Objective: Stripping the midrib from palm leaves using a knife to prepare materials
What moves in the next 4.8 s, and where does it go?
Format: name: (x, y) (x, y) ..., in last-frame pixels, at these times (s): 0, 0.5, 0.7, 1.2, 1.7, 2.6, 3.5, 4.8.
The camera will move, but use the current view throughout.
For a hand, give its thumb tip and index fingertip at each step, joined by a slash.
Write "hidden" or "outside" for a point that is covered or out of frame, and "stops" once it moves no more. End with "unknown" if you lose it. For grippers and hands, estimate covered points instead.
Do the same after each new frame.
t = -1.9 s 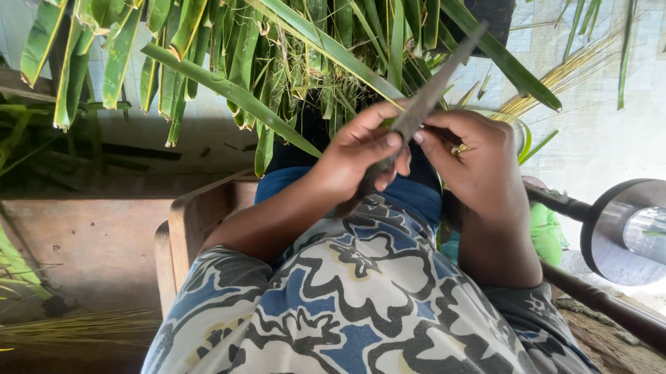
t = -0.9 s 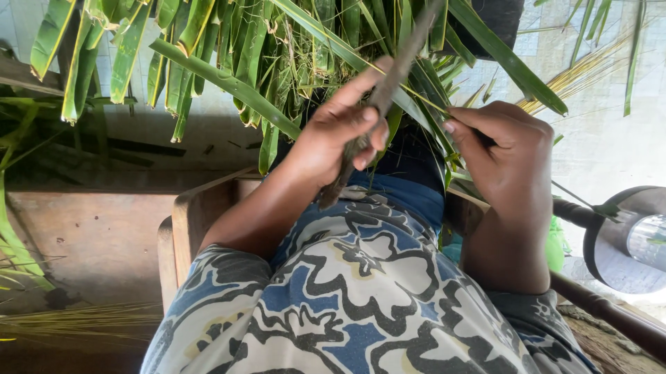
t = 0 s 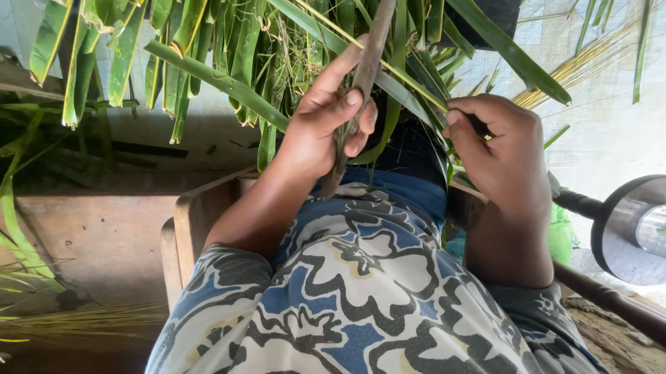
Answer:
long metal knife: (362, 85) (417, 119) (420, 121) (418, 115) (360, 81) (337, 75) (394, 103) (410, 119)
palm leaflet with thin yellow midrib: (393, 71) (397, 63) (400, 65) (403, 57) (387, 69) (373, 76) (402, 58) (384, 64)
left hand: (360, 103)/(359, 46) (404, 135)/(425, 94) (402, 138)/(424, 97) (402, 131)/(418, 86) (354, 80)/(362, 35) (339, 88)/(338, 39) (385, 122)/(393, 85) (397, 136)/(409, 94)
right hand: (452, 114)/(443, 110) (443, 100)/(433, 93) (445, 107)/(436, 112) (442, 105)/(434, 112) (428, 117)/(424, 111) (421, 123)/(415, 116) (430, 99)/(429, 97) (430, 111)/(425, 117)

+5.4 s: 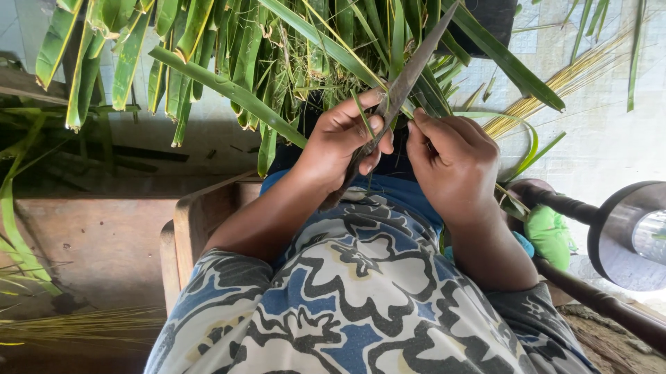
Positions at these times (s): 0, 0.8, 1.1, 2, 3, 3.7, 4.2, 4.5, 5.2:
long metal knife: (392, 104) (414, 132) (372, 95) (363, 92) (297, 80) (381, 102) (409, 121) (413, 124) (377, 93)
palm leaflet with thin yellow midrib: (369, 71) (378, 81) (388, 87) (384, 85) (409, 73) (376, 69) (388, 69) (394, 68) (373, 55)
left hand: (379, 120)/(390, 87) (396, 152)/(415, 107) (362, 116)/(372, 69) (352, 123)/(360, 76) (297, 77)/(288, 36) (370, 116)/(383, 73) (395, 135)/(412, 90) (397, 139)/(416, 95) (372, 103)/(379, 64)
right hand: (415, 119)/(416, 116) (428, 121)/(423, 120) (425, 123)/(425, 116) (422, 126)/(425, 113) (457, 116)/(453, 103) (427, 113)/(424, 103) (427, 102)/(422, 110) (435, 104)/(425, 127) (417, 117)/(414, 106)

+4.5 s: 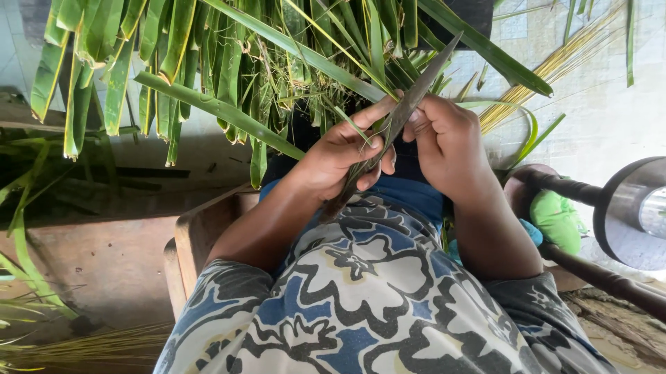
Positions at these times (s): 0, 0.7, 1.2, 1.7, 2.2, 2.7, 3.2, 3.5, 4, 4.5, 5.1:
long metal knife: (395, 125) (358, 97) (353, 97) (382, 116) (363, 99) (370, 94) (402, 121) (400, 113) (398, 120) (393, 84) (379, 87)
palm leaflet with thin yellow midrib: (369, 73) (348, 61) (340, 56) (360, 61) (351, 60) (353, 37) (393, 46) (397, 47) (394, 53) (389, 39) (374, 41)
left hand: (381, 141)/(396, 96) (354, 108)/(357, 69) (347, 106)/(354, 68) (377, 129)/(386, 87) (360, 116)/(369, 70) (364, 113)/(380, 63) (391, 137)/(413, 85) (390, 130)/(410, 79) (383, 139)/(409, 84) (385, 104)/(399, 56) (368, 107)/(382, 57)
right hand: (413, 104)/(406, 127) (397, 119)/(394, 108) (399, 116)/(394, 107) (404, 113)/(401, 103) (430, 106)/(419, 105) (418, 136)/(392, 142) (422, 105)/(413, 137) (422, 109)/(406, 107) (422, 112)/(407, 123) (419, 116)/(414, 93) (417, 123)/(411, 100)

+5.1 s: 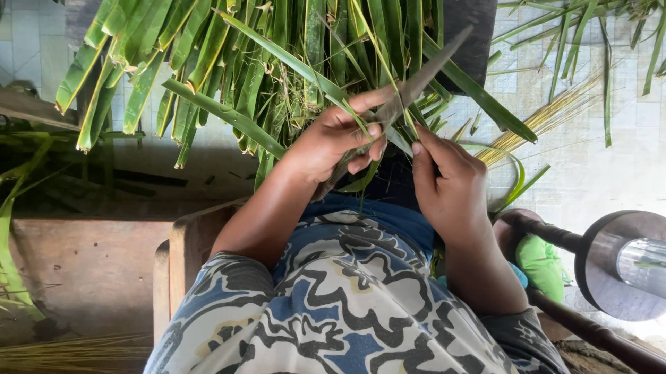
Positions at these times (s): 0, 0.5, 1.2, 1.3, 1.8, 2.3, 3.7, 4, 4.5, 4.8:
long metal knife: (388, 113) (376, 84) (401, 132) (405, 134) (412, 140) (415, 144) (411, 143) (369, 97) (391, 115) (400, 119)
palm leaflet with thin yellow midrib: (388, 73) (394, 90) (402, 81) (405, 83) (416, 88) (420, 87) (408, 92) (399, 100) (385, 79) (401, 74)
left hand: (377, 129)/(393, 88) (372, 104)/(381, 59) (389, 147)/(409, 104) (392, 148)/(412, 108) (397, 154)/(423, 115) (397, 156)/(426, 121) (398, 152)/(424, 114) (364, 104)/(382, 59) (380, 128)/(401, 94) (386, 134)/(409, 101)
right hand: (420, 146)/(416, 126) (420, 150)/(417, 127) (423, 138)/(422, 122) (424, 134)/(419, 127) (435, 128)/(426, 154) (439, 132)/(429, 147) (427, 133)/(414, 144) (422, 144)/(412, 152) (424, 148)/(414, 136) (433, 134)/(424, 129)

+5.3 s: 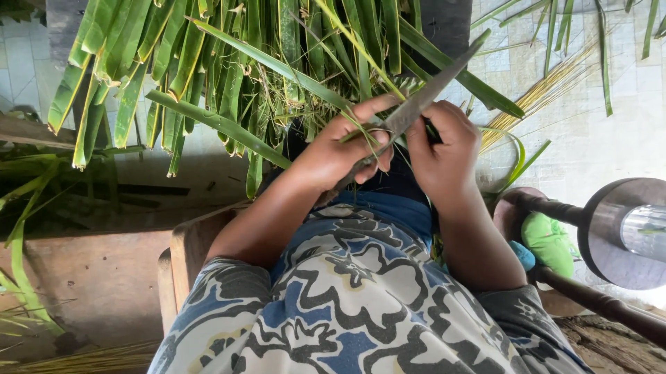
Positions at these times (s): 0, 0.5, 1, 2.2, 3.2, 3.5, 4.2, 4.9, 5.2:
long metal knife: (395, 125) (389, 110) (352, 81) (391, 122) (379, 110) (379, 128) (300, 68) (376, 122) (373, 120)
palm leaflet with thin yellow midrib: (381, 73) (369, 66) (373, 84) (378, 77) (375, 69) (372, 80) (353, 81) (358, 75) (360, 72)
left hand: (384, 137)/(401, 96) (379, 122)/(392, 89) (348, 87)/(361, 66) (377, 139)/(393, 102) (362, 125)/(376, 86) (363, 146)/(380, 107) (295, 78)/(306, 36) (363, 138)/(383, 102) (364, 129)/(379, 91)
right hand: (414, 110)/(413, 115) (407, 115)/(406, 111) (402, 122)/(403, 115) (403, 117)/(397, 127) (407, 136)/(394, 154) (406, 138)/(393, 156) (391, 143)/(392, 158) (390, 128)/(395, 131) (390, 126)/(397, 138)

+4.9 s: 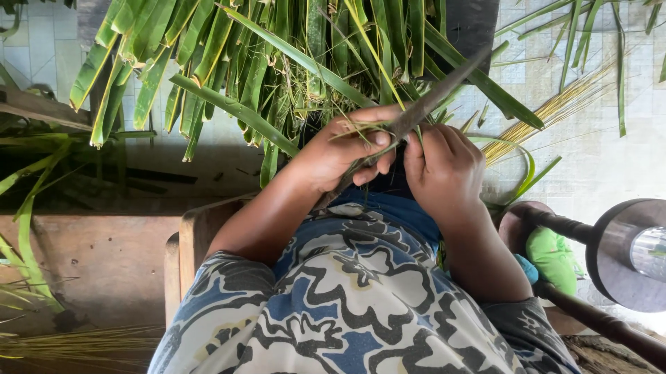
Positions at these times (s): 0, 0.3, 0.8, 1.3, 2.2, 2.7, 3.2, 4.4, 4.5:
long metal knife: (401, 125) (398, 123) (396, 111) (391, 112) (390, 117) (393, 119) (398, 129) (391, 118) (401, 134)
palm leaflet with thin yellow midrib: (387, 77) (388, 75) (394, 70) (392, 68) (391, 66) (393, 69) (386, 76) (375, 72) (381, 75)
left hand: (386, 140)/(409, 106) (388, 130)/(406, 95) (383, 125)/(398, 89) (377, 126)/(396, 90) (377, 132)/(396, 90) (382, 128)/(402, 88) (381, 142)/(404, 107) (378, 134)/(397, 92) (392, 146)/(411, 104)
right hand: (414, 132)/(419, 135) (415, 130)/(420, 143) (429, 133)/(411, 146) (420, 138)/(415, 147) (411, 140)/(407, 117) (412, 133)/(402, 120) (408, 137)/(404, 124) (416, 131)/(405, 117) (419, 130)/(407, 124)

